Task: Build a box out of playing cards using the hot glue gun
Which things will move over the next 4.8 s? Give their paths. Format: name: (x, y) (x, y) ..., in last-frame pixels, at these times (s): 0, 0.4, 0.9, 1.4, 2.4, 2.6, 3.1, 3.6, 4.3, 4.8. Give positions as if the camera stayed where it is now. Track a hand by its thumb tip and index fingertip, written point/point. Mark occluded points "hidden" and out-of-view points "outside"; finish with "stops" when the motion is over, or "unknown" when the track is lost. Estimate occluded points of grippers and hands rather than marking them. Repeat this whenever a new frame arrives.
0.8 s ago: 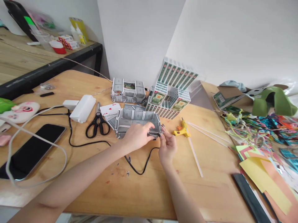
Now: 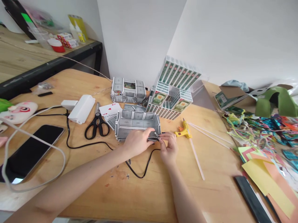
open gray playing-card tray: (137, 126) (139, 127) (138, 130) (138, 130) (138, 130) (138, 130) (139, 129) (138, 144) (128, 132) (128, 132)
bunch of folded gray cards: (130, 108) (130, 108) (135, 105) (139, 103) (140, 111) (141, 113) (135, 117) (129, 131) (134, 130) (138, 129)
left hand: (152, 142)/(153, 131) (154, 147)/(154, 134) (142, 104)/(140, 104) (138, 104)/(135, 107) (121, 111)/(128, 110) (124, 112)/(130, 111) (119, 122)/(122, 124) (113, 139)/(116, 142) (116, 136)/(124, 134) (122, 133)/(125, 140)
right hand: (161, 139)/(159, 139) (158, 144)/(159, 142) (161, 145)/(160, 144) (164, 146)/(164, 138) (162, 124)/(158, 117) (164, 125)/(160, 117) (139, 143)/(139, 139) (141, 163)/(135, 163) (138, 141)/(151, 118) (150, 129)/(149, 129)

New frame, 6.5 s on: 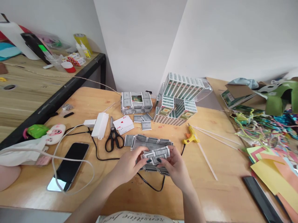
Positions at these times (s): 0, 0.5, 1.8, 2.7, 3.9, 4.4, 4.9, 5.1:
bunch of folded gray cards: (156, 155) (159, 159) (168, 148) (168, 149) (169, 149) (170, 151) (172, 147) (172, 149)
left hand: (147, 159)/(149, 153) (149, 164)/(155, 157) (140, 110)/(141, 101) (158, 125)/(159, 117) (149, 124)/(153, 119) (142, 121)/(146, 118) (125, 130)/(127, 121) (125, 127)/(127, 120)
right hand: (159, 159)/(162, 150) (160, 158)/(162, 156) (172, 147)/(171, 147) (171, 148)/(170, 148) (172, 147)/(172, 148) (173, 149)/(173, 149) (175, 147)/(174, 146) (176, 149)/(175, 146)

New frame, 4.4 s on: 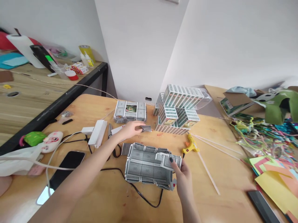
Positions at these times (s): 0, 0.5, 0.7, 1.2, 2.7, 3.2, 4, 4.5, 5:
open gray playing-card tray: (149, 166) (149, 166) (149, 166) (149, 167) (118, 131) (123, 131) (125, 133) stops
bunch of folded gray cards: (169, 161) (170, 158) (171, 159) (175, 158) (166, 154) (165, 162) (164, 157) (174, 162) (166, 156)
red hearts playing card: (117, 130) (124, 131) stops
stack of face-up playing cards: (117, 131) (124, 132) stops
left hand: (141, 129)/(145, 126) (123, 137)/(126, 129) (123, 135)/(126, 127) (131, 163)/(130, 158) (110, 151)/(109, 143) (114, 149)/(113, 143) (116, 150)/(116, 144) stops
right hand: (172, 159)/(171, 159) (173, 157)/(172, 156) (174, 159)/(174, 156) (178, 160)/(177, 156) (169, 149)/(168, 150) (168, 154)/(166, 158) (163, 162)/(164, 156) (179, 154)/(174, 164) (165, 159)/(166, 153)

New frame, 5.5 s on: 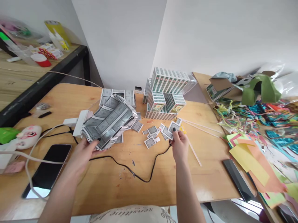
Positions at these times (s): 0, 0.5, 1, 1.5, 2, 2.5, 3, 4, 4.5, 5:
open gray playing-card tray: (109, 121) (104, 120) (94, 122) (139, 141) (139, 142) (138, 141) (139, 142) (140, 138) stops
bunch of folded gray cards: (163, 133) (156, 134) (157, 125) stops
left hand: (102, 140)/(101, 133) (97, 138)/(96, 131) (86, 142)/(84, 135) (118, 144)/(120, 137) (119, 145)/(117, 138) (119, 145)/(119, 142) (111, 132)/(113, 129) (89, 134)/(92, 137) (64, 151)/(73, 153) (117, 149)/(122, 148)
right hand: (172, 130)/(169, 132) (146, 144)/(158, 133) (149, 126)/(158, 119) (160, 135)/(155, 134) (162, 140)/(160, 146) (158, 146)/(158, 151) (151, 148)/(154, 159) (148, 152)/(144, 155) (146, 153)/(143, 154) (151, 144)/(147, 146)

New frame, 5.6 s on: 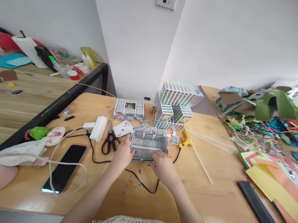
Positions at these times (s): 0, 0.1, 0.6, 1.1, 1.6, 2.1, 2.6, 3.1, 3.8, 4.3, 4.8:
open gray playing-card tray: (149, 146) (148, 146) (146, 146) (130, 100) stops
red hearts playing card: (123, 128) (123, 128) (123, 128) (123, 128) (123, 128) (121, 127) (119, 131) (149, 133) (147, 137) (143, 138) (143, 139)
left hand: (133, 150)/(131, 136) (131, 150)/(129, 142) (126, 150)/(127, 146) (111, 110)/(111, 107) (117, 121)/(115, 114) (120, 133)/(123, 131) (127, 135)/(130, 134) (147, 140)/(150, 140) (141, 134)/(144, 130) (146, 140)/(147, 133) (144, 137)/(146, 133)
right hand: (152, 163)/(149, 158) (152, 162)/(149, 163) (152, 168)/(147, 167) (159, 173)/(155, 171) (149, 174)/(144, 173) (150, 169)/(147, 168) (153, 152)/(150, 152) (151, 135)/(149, 135) (152, 136)/(151, 135) (145, 143)/(145, 135) (143, 141)/(143, 138)

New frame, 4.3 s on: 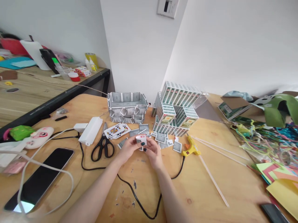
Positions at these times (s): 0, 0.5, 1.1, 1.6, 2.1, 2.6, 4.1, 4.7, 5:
left hand: (145, 143)/(146, 136) (143, 140)/(145, 136) (143, 140)/(145, 139) (144, 140)/(145, 139) (143, 140)/(145, 141) (144, 140)/(145, 142) (142, 140)/(141, 145) (144, 142)/(143, 148) (144, 142)/(143, 148)
right hand: (144, 147)/(144, 139) (141, 145)/(142, 142) (145, 142)/(143, 142) (145, 142)/(142, 143) (144, 142)/(143, 144) (145, 142)/(143, 145) (144, 143)/(143, 146) (147, 142)/(147, 149) (147, 143)/(147, 150)

